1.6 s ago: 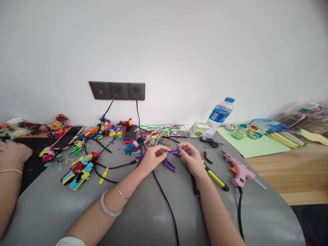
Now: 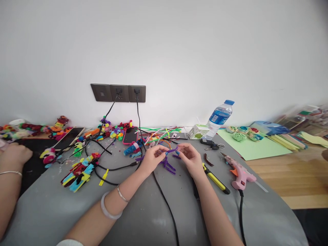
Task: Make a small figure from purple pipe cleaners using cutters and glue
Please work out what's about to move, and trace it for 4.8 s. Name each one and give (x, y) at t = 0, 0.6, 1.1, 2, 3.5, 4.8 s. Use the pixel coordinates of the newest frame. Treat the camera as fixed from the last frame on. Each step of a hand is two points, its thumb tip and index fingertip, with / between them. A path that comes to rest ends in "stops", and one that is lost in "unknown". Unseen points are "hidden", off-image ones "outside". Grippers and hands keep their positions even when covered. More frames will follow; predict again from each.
left hand: (166, 154)/(169, 152) (167, 156)/(172, 154) (167, 156)/(172, 155) (168, 158)/(175, 155) (167, 161)/(176, 159) (167, 158)/(174, 156)
right hand: (178, 151)/(178, 146) (177, 151)/(176, 148) (177, 152)/(176, 153) (179, 151)/(177, 153) (177, 153)/(174, 154) (177, 151)/(176, 151)

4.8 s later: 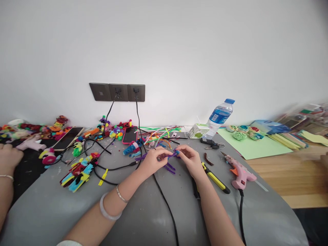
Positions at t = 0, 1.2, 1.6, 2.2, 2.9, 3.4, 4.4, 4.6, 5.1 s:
left hand: (166, 158)/(174, 155) (166, 157)/(171, 155) (167, 156)/(167, 154) stops

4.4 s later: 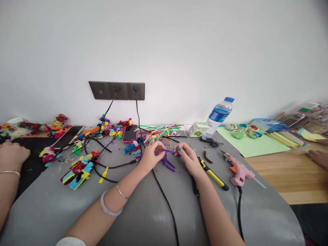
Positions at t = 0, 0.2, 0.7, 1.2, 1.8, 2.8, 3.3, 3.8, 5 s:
left hand: (164, 152)/(164, 151) (164, 153)/(165, 151) (166, 152)/(167, 151) (165, 151)/(168, 150) (170, 154)/(167, 149) (170, 153)/(169, 151) (171, 154)/(168, 151) (170, 154)/(166, 150) (169, 151)/(165, 150)
right hand: (178, 147)/(178, 152) (182, 145)/(180, 152) (175, 151)/(176, 153) (173, 152)/(170, 152) (169, 153)/(171, 152) (169, 156)/(170, 154) stops

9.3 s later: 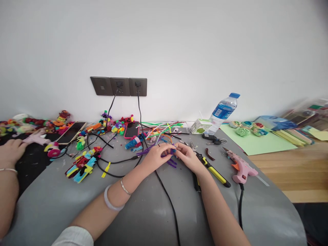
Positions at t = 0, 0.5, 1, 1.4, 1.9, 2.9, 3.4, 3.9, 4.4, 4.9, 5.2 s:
left hand: (170, 155)/(176, 149) (170, 152)/(173, 151) (170, 150)/(170, 150) (170, 152)/(171, 153) (169, 150)/(167, 149) (168, 151)/(171, 149) (166, 149)/(168, 150) (167, 148)/(167, 148) (167, 149)/(167, 148) stops
right hand: (172, 150)/(174, 153) (173, 149)/(175, 152) (172, 150)/(172, 149) (173, 149)/(173, 151) (185, 141)/(184, 150) (174, 148)/(174, 148) stops

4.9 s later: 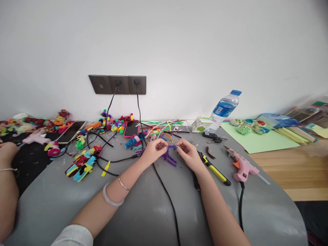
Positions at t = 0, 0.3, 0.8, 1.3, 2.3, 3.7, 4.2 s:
pink hot glue gun with orange trigger: (243, 166) (243, 166) (243, 166) (243, 166) (249, 167) (195, 157) (195, 156)
right hand: (175, 146)/(176, 148) (174, 146)/(175, 149) (174, 146)/(175, 148) (177, 145)/(176, 144) (248, 175)/(255, 174) (191, 162)/(187, 168) (191, 162)/(188, 170)

